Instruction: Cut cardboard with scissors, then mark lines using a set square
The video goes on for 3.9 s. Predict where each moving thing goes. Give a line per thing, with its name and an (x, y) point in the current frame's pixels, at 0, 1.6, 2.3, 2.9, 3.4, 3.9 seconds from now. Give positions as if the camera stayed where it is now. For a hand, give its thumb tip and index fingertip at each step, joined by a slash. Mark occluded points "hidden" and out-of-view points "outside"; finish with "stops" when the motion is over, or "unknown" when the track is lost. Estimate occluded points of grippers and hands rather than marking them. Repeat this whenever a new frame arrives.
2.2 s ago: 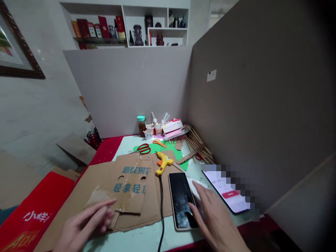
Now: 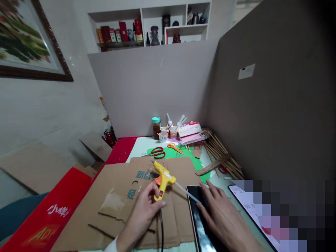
black smartphone with light rim: (202, 220) (202, 220) (199, 208) (220, 172) (214, 144) (213, 146)
yellow glue gun: (164, 178) (174, 174) (178, 173) stops
cardboard piece with blue characters: (126, 193) (140, 182) (129, 182) (132, 180) (135, 178) (138, 181)
left hand: (166, 196)/(159, 197) (114, 196)/(117, 187) (109, 175)/(106, 175) unknown
right hand: (203, 201)/(200, 184) (187, 177)/(183, 166) (199, 229)/(200, 193) (221, 185)/(220, 166) (211, 149)/(215, 144) (213, 154)/(215, 147)

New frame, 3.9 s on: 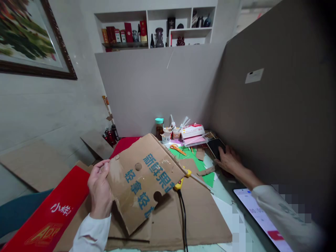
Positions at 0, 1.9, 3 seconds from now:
black smartphone with light rim: (216, 148) (233, 154) (217, 146)
cardboard piece with blue characters: (143, 182) (140, 202) (140, 202)
plain cardboard piece: (134, 232) (166, 171) (146, 145)
left hand: (107, 162)/(107, 161) (119, 173)/(112, 164) (145, 156)/(136, 162)
right hand: (216, 157)/(218, 150) (205, 175)/(196, 168) (215, 151)/(221, 146)

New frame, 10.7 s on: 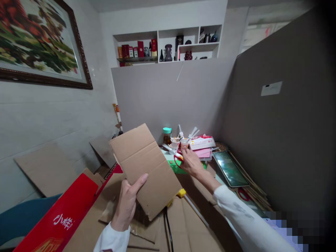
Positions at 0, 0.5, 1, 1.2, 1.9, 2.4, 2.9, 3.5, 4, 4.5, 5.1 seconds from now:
plain cardboard piece: (145, 169) (165, 197) (167, 201) (166, 193) (176, 229) (187, 224) (152, 162) (155, 165) (154, 171) (150, 166) (152, 167)
red-handled scissors: (177, 157) (219, 181) (204, 198) (204, 196) (226, 208) (235, 186) (212, 204) (202, 219) (201, 220) stops
left hand: (146, 173)/(144, 171) (141, 184)/(153, 176) (141, 174)/(136, 164) (140, 171)/(134, 161) (125, 192)/(129, 187) (160, 231)/(165, 217) (147, 169)/(141, 160) (157, 174)/(147, 164) (160, 181)/(153, 172) stops
right hand: (176, 159)/(178, 153) (208, 182)/(202, 166) (200, 209)/(193, 187) (194, 201)/(195, 185) (221, 222)/(210, 202) (220, 187)/(218, 175) (202, 201)/(195, 196) (187, 209)/(191, 211) (185, 210)/(185, 206) (183, 213)/(184, 207) (184, 214)/(185, 209)

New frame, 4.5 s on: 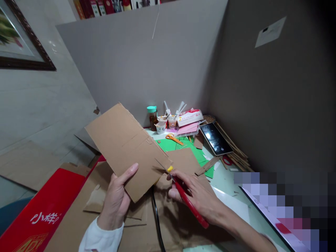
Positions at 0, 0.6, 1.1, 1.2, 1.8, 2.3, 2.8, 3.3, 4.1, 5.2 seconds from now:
plain cardboard piece: (128, 150) (130, 151) (130, 151) (130, 152) (132, 156) (137, 158) (140, 160) (140, 161) (135, 164) (139, 168)
red-handled scissors: (183, 194) (184, 194) (185, 194) (185, 194) (186, 194) (188, 195) (190, 195) (191, 194) (190, 196) (187, 197)
left hand: (138, 164)/(132, 155) (139, 164)/(132, 156) (141, 164)/(134, 156) (141, 164)/(133, 156) (143, 166)/(136, 158) (148, 169)/(139, 160) (152, 173)/(142, 160) (149, 170)/(145, 163) (144, 173)/(133, 159) (147, 177)/(136, 161)
right hand: (165, 191)/(168, 184) (167, 191)/(169, 185) (168, 187)/(170, 185) (168, 187)/(171, 188) (168, 187)/(179, 197) (169, 184)/(183, 197) (165, 187)/(175, 170) (166, 186)/(185, 196) (180, 198)/(186, 202) (180, 202)/(181, 198)

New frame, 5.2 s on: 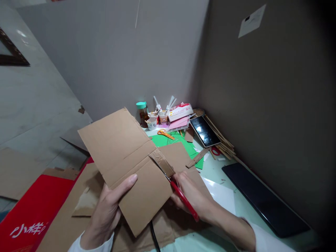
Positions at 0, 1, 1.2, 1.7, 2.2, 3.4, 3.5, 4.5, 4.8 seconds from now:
plain cardboard piece: (128, 167) (100, 161) (94, 164) (131, 163) (130, 161) (131, 162) (134, 163) (131, 156) (129, 152)
red-handled scissors: (177, 190) (176, 192) (192, 177) (185, 199) (184, 202) (177, 202) (176, 202) (173, 192) (180, 172)
left hand: (135, 175)/(125, 160) (103, 168)/(101, 163) (89, 173)/(91, 158) (122, 167)/(125, 144) (121, 167)/(125, 146) (121, 169)/(124, 147) (124, 168)/(126, 147) (122, 163)/(122, 146) (121, 157)/(118, 142)
right hand: (171, 196)/(172, 191) (163, 198)/(162, 194) (171, 184)/(176, 186) (163, 208)/(165, 196) (161, 209)/(171, 203) (155, 211)/(173, 210) (155, 218)/(171, 208) (158, 203)/(168, 190) (162, 179)/(166, 163)

